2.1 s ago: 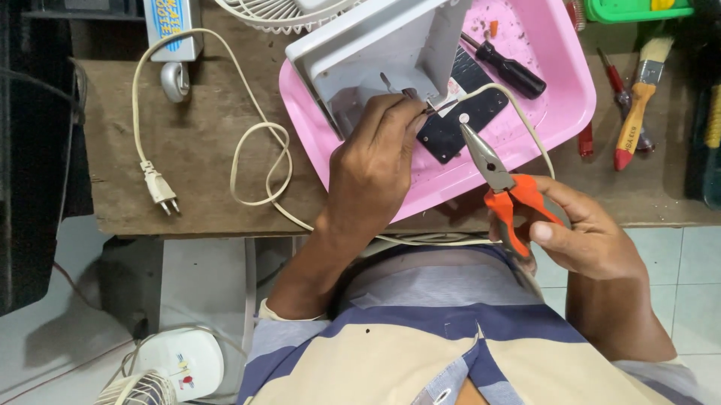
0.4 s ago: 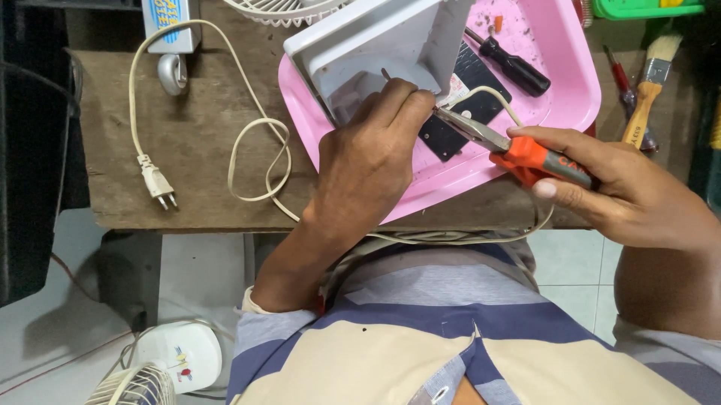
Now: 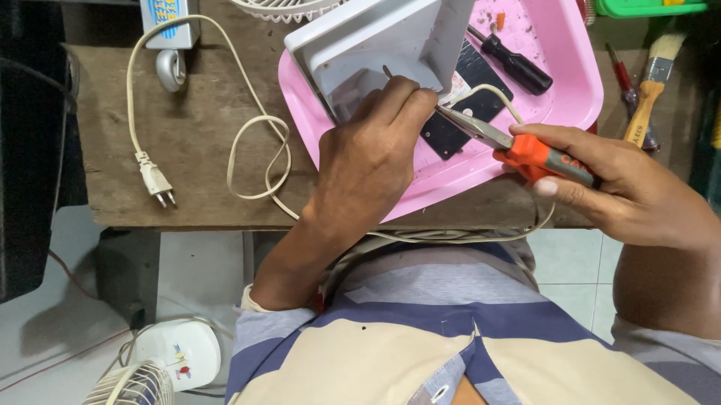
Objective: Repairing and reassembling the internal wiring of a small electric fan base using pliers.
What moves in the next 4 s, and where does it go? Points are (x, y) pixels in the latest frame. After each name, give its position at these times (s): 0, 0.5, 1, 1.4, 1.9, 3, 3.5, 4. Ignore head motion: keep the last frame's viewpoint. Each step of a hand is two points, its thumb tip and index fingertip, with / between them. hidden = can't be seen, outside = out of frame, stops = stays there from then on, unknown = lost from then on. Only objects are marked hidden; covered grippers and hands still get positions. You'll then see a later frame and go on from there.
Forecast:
orange-handled needle-nose pliers: (518, 151) (523, 154) (512, 173) (508, 177) (568, 186) (534, 139) stops
bunch of thin fan wires: (437, 106) (443, 107) (438, 107) (437, 108) (449, 102) stops
left hand: (387, 120)/(427, 106) (393, 115)/(435, 103) (394, 107)/(435, 109) (396, 114)/(430, 104) (428, 111)/(438, 105) (421, 107)/(440, 99) (404, 111)/(444, 101) (400, 120)/(446, 102)
right hand: (543, 189)/(519, 130) (542, 183)/(523, 139) (549, 180)/(501, 167) (576, 195)/(504, 171) (547, 223)/(522, 184) (535, 177)/(545, 158) (531, 172)/(556, 157) (530, 172)/(550, 153)

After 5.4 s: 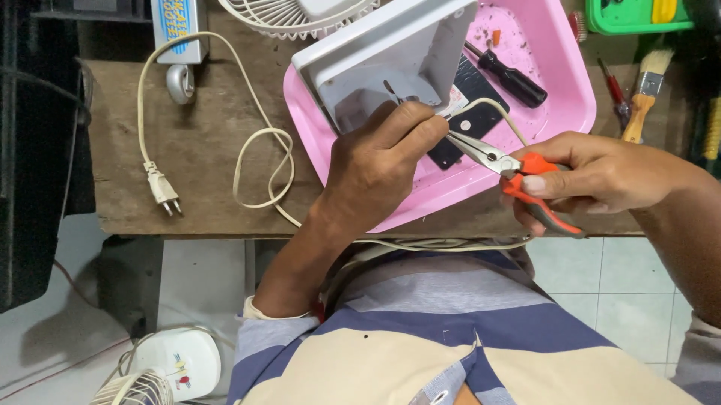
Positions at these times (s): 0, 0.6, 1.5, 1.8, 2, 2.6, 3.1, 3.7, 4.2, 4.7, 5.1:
orange-handled needle-nose pliers: (516, 172) (514, 167) (516, 160) (520, 162) (526, 150) (507, 167) (510, 166) (504, 166) (545, 164) (565, 163) (564, 164)
left hand: (404, 118)/(442, 125) (422, 124)/(434, 124) (406, 128)/(438, 122) (398, 135)/(439, 124) (427, 120)/(433, 120) (425, 117)/(432, 115) (426, 117)/(435, 118) (426, 119)/(431, 116) (411, 125)/(453, 107) (432, 123)/(442, 108) (434, 122)/(440, 110)
right hand: (519, 187)/(523, 221) (511, 196)/(524, 161) (510, 188)/(521, 158) (514, 192)/(539, 188) (520, 181)/(523, 172) (500, 190)/(495, 183) (502, 189)/(502, 181) (497, 189)/(489, 180) (541, 187)/(530, 187) (559, 183)/(540, 177) (559, 187)/(543, 183)

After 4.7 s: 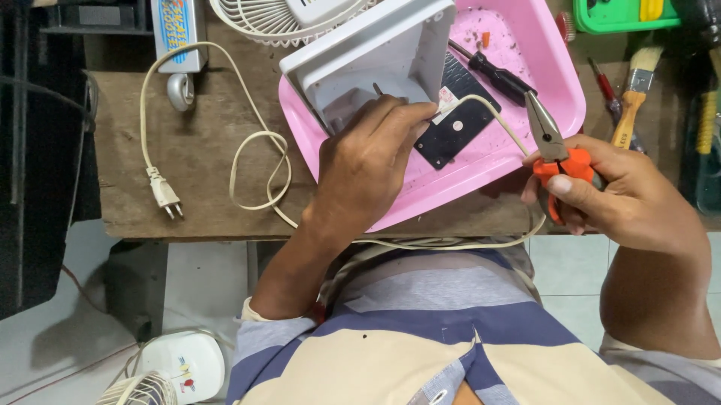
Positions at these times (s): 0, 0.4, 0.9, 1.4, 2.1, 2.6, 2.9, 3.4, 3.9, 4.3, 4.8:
orange-handled needle-nose pliers: (558, 161) (557, 161) (552, 166) (599, 137) (632, 89) (618, 97) (612, 99) (609, 102) (604, 104) stops
bunch of thin fan wires: (436, 114) (435, 113) (433, 113) (425, 118) (411, 123) (413, 127) (409, 128) (406, 129) (409, 130) (412, 129) (397, 138)
left hand: (422, 123)/(431, 108) (424, 122)/(429, 110) (440, 134)/(431, 127) (427, 126)/(419, 135) (419, 146)/(405, 124) (411, 141)/(406, 135) (403, 143)/(403, 134) (402, 142)/(405, 126) (403, 141)/(408, 127) (411, 152)/(414, 123) (378, 162)/(378, 141)
right hand: (552, 180)/(533, 175) (552, 184)/(537, 181) (550, 188)/(533, 177) (584, 160)/(572, 154) (619, 101)/(640, 98) (604, 104)/(621, 95) (597, 101)/(622, 88) (601, 101)/(627, 94) (594, 108)/(621, 95) (590, 113)/(617, 96) (608, 104)/(621, 94)

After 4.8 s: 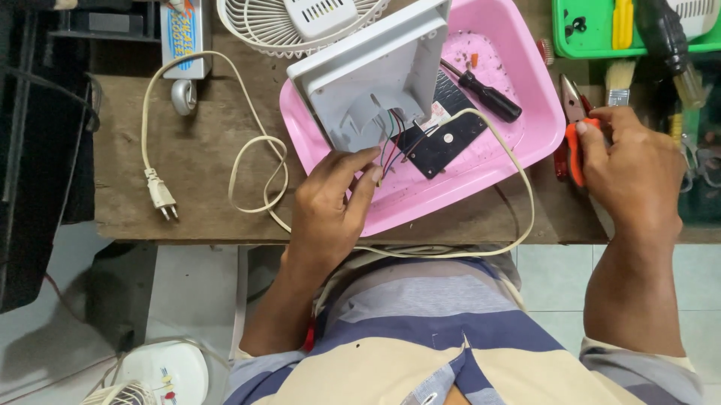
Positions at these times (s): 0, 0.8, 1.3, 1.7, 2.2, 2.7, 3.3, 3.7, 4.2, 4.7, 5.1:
small orange wire connector cap: (473, 60) (473, 60) (473, 60) (473, 60) (496, 72) (528, 91) hidden hidden hidden hidden hidden
bunch of thin fan wires: (393, 149) (395, 140) (396, 137) (393, 140) (393, 141) (394, 147) (396, 142) (397, 143) (407, 135) stops
wooden-handled paintbrush: (618, 85) (618, 85) (601, 91) (608, 108) (615, 125) stops
left hand: (375, 170)/(376, 150) (377, 169)/(382, 158) (380, 165)/(383, 150) (379, 169)/(380, 156) (380, 171)/(381, 159) (400, 175)/(381, 152) (390, 168)/(392, 158) (394, 170)/(393, 152) (381, 166)/(387, 153) (386, 192)/(394, 172) (386, 183)/(388, 167)
right hand: (586, 125)/(597, 116) (590, 127)/(592, 124) (603, 109)/(608, 98) (501, 66)/(500, 57) (495, 66)/(507, 67) (528, 89)/(531, 84) (451, 175)/(447, 157) (414, 169)/(403, 162) (448, 141)/(443, 133) stops

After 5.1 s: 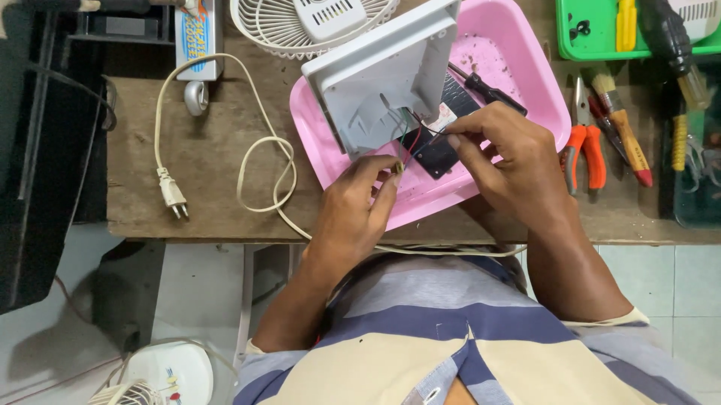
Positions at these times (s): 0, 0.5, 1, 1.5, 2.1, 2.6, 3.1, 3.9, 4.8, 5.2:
bunch of thin fan wires: (419, 132) (419, 130) (420, 122) (422, 121) (424, 127) (428, 129) (436, 131) stops
small metal slide switch: (398, 168) (398, 162) (420, 143) (431, 140) (434, 122) hidden hidden hidden hidden hidden
left hand: (396, 178)/(398, 162) (394, 172)/(395, 157) (414, 159)/(418, 135) (419, 158)/(416, 131) (416, 135)/(421, 118) (449, 168)/(423, 130) (429, 142)/(437, 126) (433, 134)/(436, 124) (432, 127)/(435, 127) (432, 126)/(433, 132)

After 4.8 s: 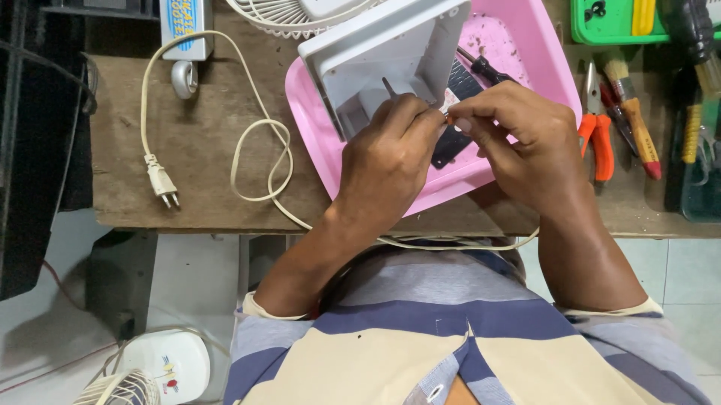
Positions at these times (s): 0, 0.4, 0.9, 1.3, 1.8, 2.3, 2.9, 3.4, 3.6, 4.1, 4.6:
left hand: (437, 116)/(440, 116) (437, 114)/(437, 120) (435, 111)/(438, 111) (434, 116)/(436, 115) (436, 117)/(437, 112) (420, 119)/(441, 124) (436, 118)/(438, 113) (416, 119)/(437, 120) (416, 119)/(438, 121) (433, 124)/(438, 122) (436, 128)/(436, 120)

